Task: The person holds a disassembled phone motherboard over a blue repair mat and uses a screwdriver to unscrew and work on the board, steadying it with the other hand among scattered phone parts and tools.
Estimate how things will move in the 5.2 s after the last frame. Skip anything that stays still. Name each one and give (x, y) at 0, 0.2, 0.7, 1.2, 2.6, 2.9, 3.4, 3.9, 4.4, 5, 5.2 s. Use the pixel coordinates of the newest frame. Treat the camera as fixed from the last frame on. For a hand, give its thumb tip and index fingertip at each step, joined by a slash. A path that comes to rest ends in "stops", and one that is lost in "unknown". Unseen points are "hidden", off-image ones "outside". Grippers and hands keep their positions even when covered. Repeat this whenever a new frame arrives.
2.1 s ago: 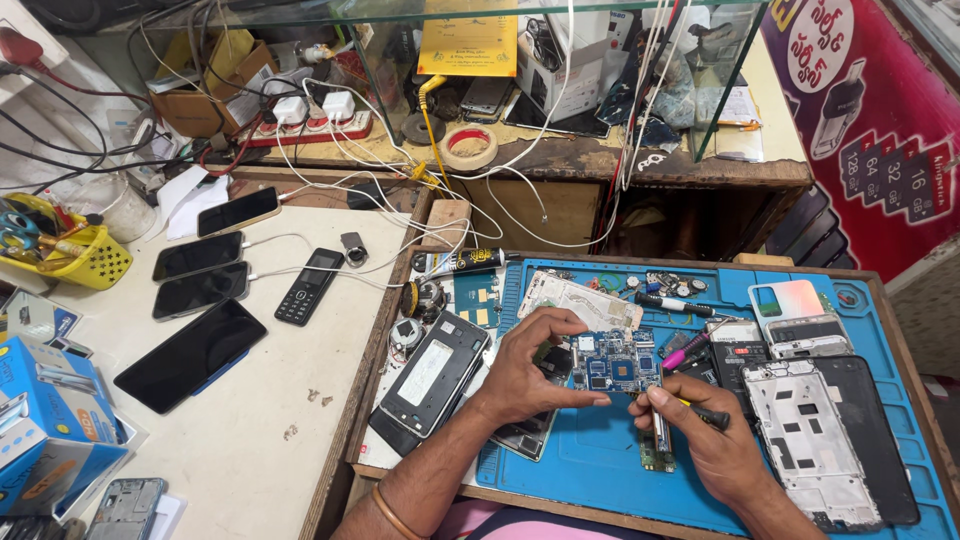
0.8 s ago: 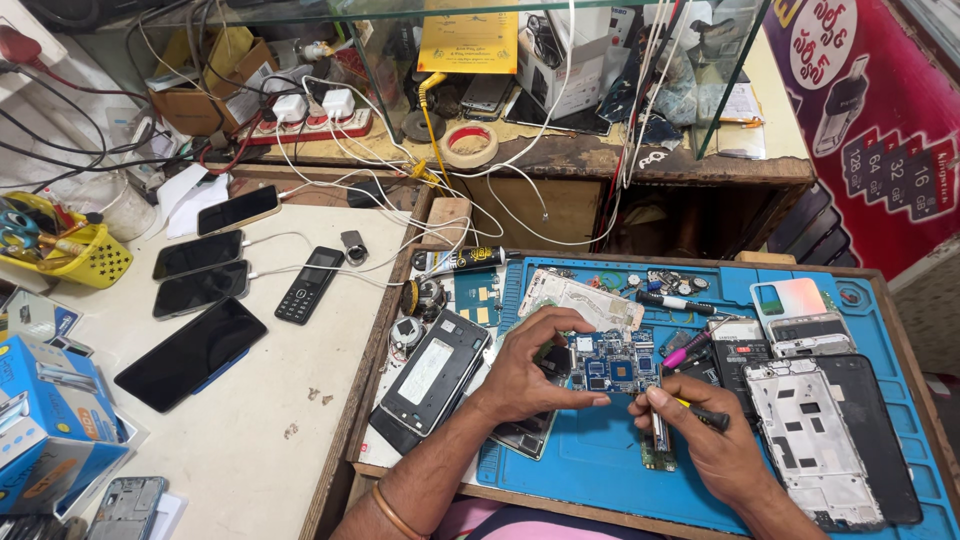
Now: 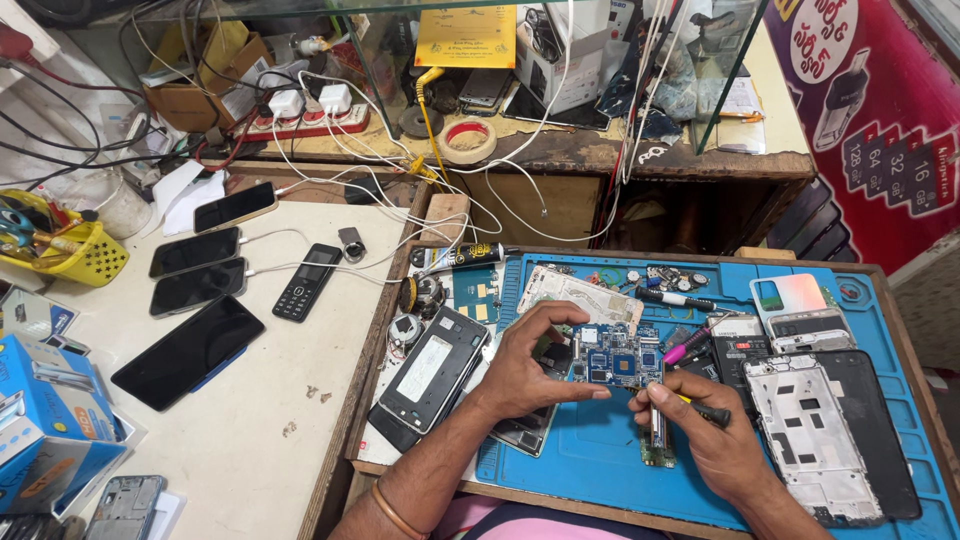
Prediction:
yellow and black screwdriver: (690, 402) (691, 401) (691, 402) (691, 402) (694, 401) (693, 401) (696, 401) (711, 394) (653, 418) (664, 419) (663, 415)
left hand: (600, 399)/(587, 320) (600, 400)/(585, 323) (601, 406)/(587, 325) (602, 408)/(591, 327) (600, 400)/(584, 327) (602, 403)/(581, 333) (603, 406)/(589, 328) (601, 387)/(586, 317) (606, 399)/(595, 325) (607, 403)/(601, 328) (608, 405)/(604, 329)
right hand: (661, 391)/(639, 402) (661, 390)/(639, 402) (662, 390)/(641, 403) (661, 390)/(640, 403) (662, 389)/(641, 399) (664, 388)/(641, 395) (665, 388)/(644, 397) (695, 392)/(686, 374) (637, 426)/(635, 394) (646, 419)/(639, 394) (650, 418)/(641, 391)

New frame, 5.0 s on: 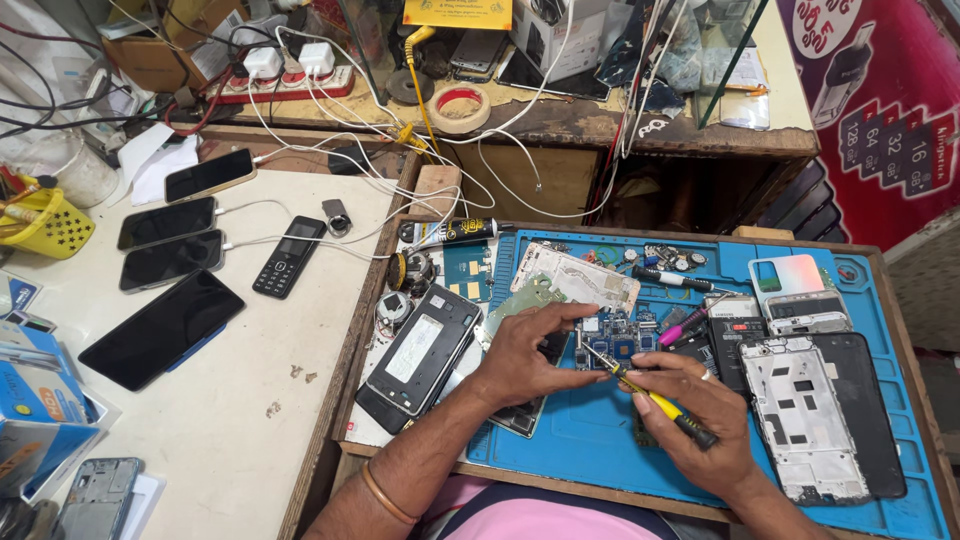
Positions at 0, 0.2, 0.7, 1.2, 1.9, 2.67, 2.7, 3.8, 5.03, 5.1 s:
blue phone motherboard: (619, 342) (620, 345) (621, 344) (607, 321) (605, 327) (610, 327) (611, 330) (619, 346) stops
yellow and black screwdriver: (657, 401) (657, 397) (659, 401) (707, 371) (695, 372) (687, 379) (681, 383) (655, 403) stops
left hand: (600, 385)/(596, 309) (601, 387)/(599, 310) (601, 387)/(599, 309) (593, 362)/(575, 291) (591, 367)/(573, 298) (596, 370)/(579, 299) (597, 372)/(581, 301) (599, 387)/(595, 314) stops
right hand: (639, 401)/(633, 376) (643, 399)/(635, 373) (645, 401)/(634, 378) (696, 369)/(687, 346) (687, 370)/(681, 345) (673, 384)/(676, 345) (666, 388)/(667, 352) (636, 406)/(630, 374) stops

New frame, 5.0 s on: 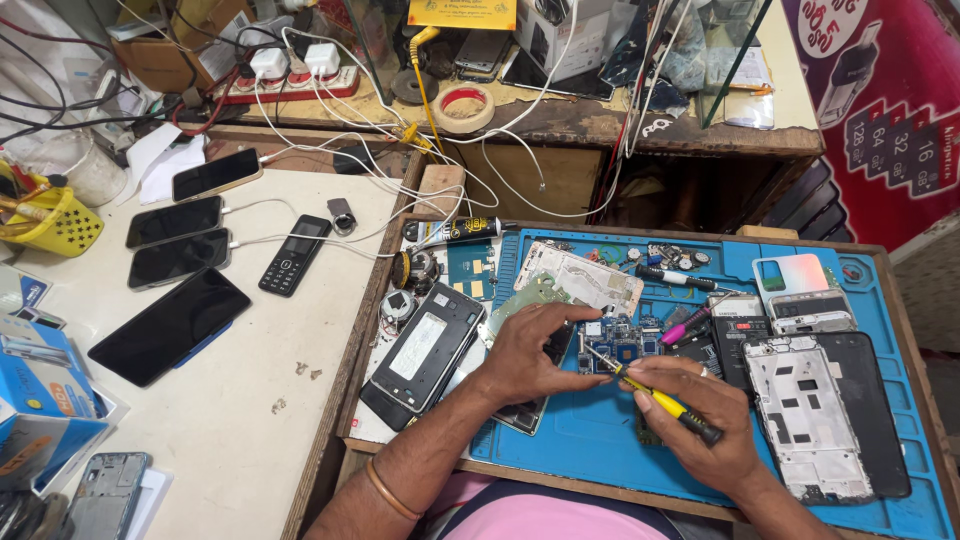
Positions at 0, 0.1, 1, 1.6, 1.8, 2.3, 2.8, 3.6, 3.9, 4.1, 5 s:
blue phone motherboard: (622, 347) (622, 345) (619, 334) (612, 328) (610, 325) (608, 328) (618, 336) stops
yellow and black screwdriver: (660, 399) (659, 401) (696, 385) (697, 379) (701, 378) (723, 358) (693, 385) stops
left hand: (602, 386)/(598, 315) (600, 385)/(597, 315) (604, 376)/(590, 306) (599, 371)/(582, 301) (598, 369)/(578, 299) (594, 370)/(575, 300) (599, 379)/(590, 300) (598, 379)/(583, 304) (601, 377)/(589, 298) (601, 377)/(590, 297) (602, 384)/(586, 307)
right hand: (643, 401)/(633, 373) (642, 403)/(633, 377) (680, 387)/(672, 360) (681, 377)/(678, 347) (682, 375)/(679, 345) (703, 356)/(697, 331) (662, 370)/(639, 374) (663, 374)/(640, 377) stops

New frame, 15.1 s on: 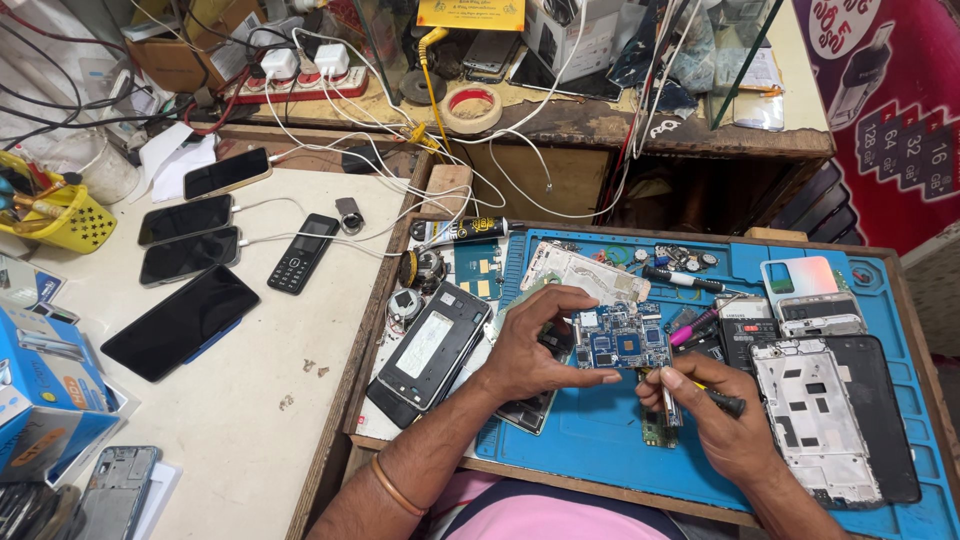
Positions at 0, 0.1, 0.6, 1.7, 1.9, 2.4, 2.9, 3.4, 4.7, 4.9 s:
blue phone motherboard: (624, 337) (624, 338) (621, 331) (627, 355) (627, 354) (624, 359) (629, 363) (627, 360) stops
left hand: (609, 381)/(596, 307) (609, 381)/(595, 307) (609, 375)/(591, 300) (608, 395)/(606, 317) (606, 395)/(606, 318) (603, 398)/(608, 319) (604, 400)/(614, 322) (603, 397)/(613, 318) (601, 394)/(598, 318) (601, 397)/(601, 320)
right hand: (673, 375)/(650, 385) (673, 375)/(650, 386) (666, 377)/(649, 379) (661, 378)/(648, 378) stops

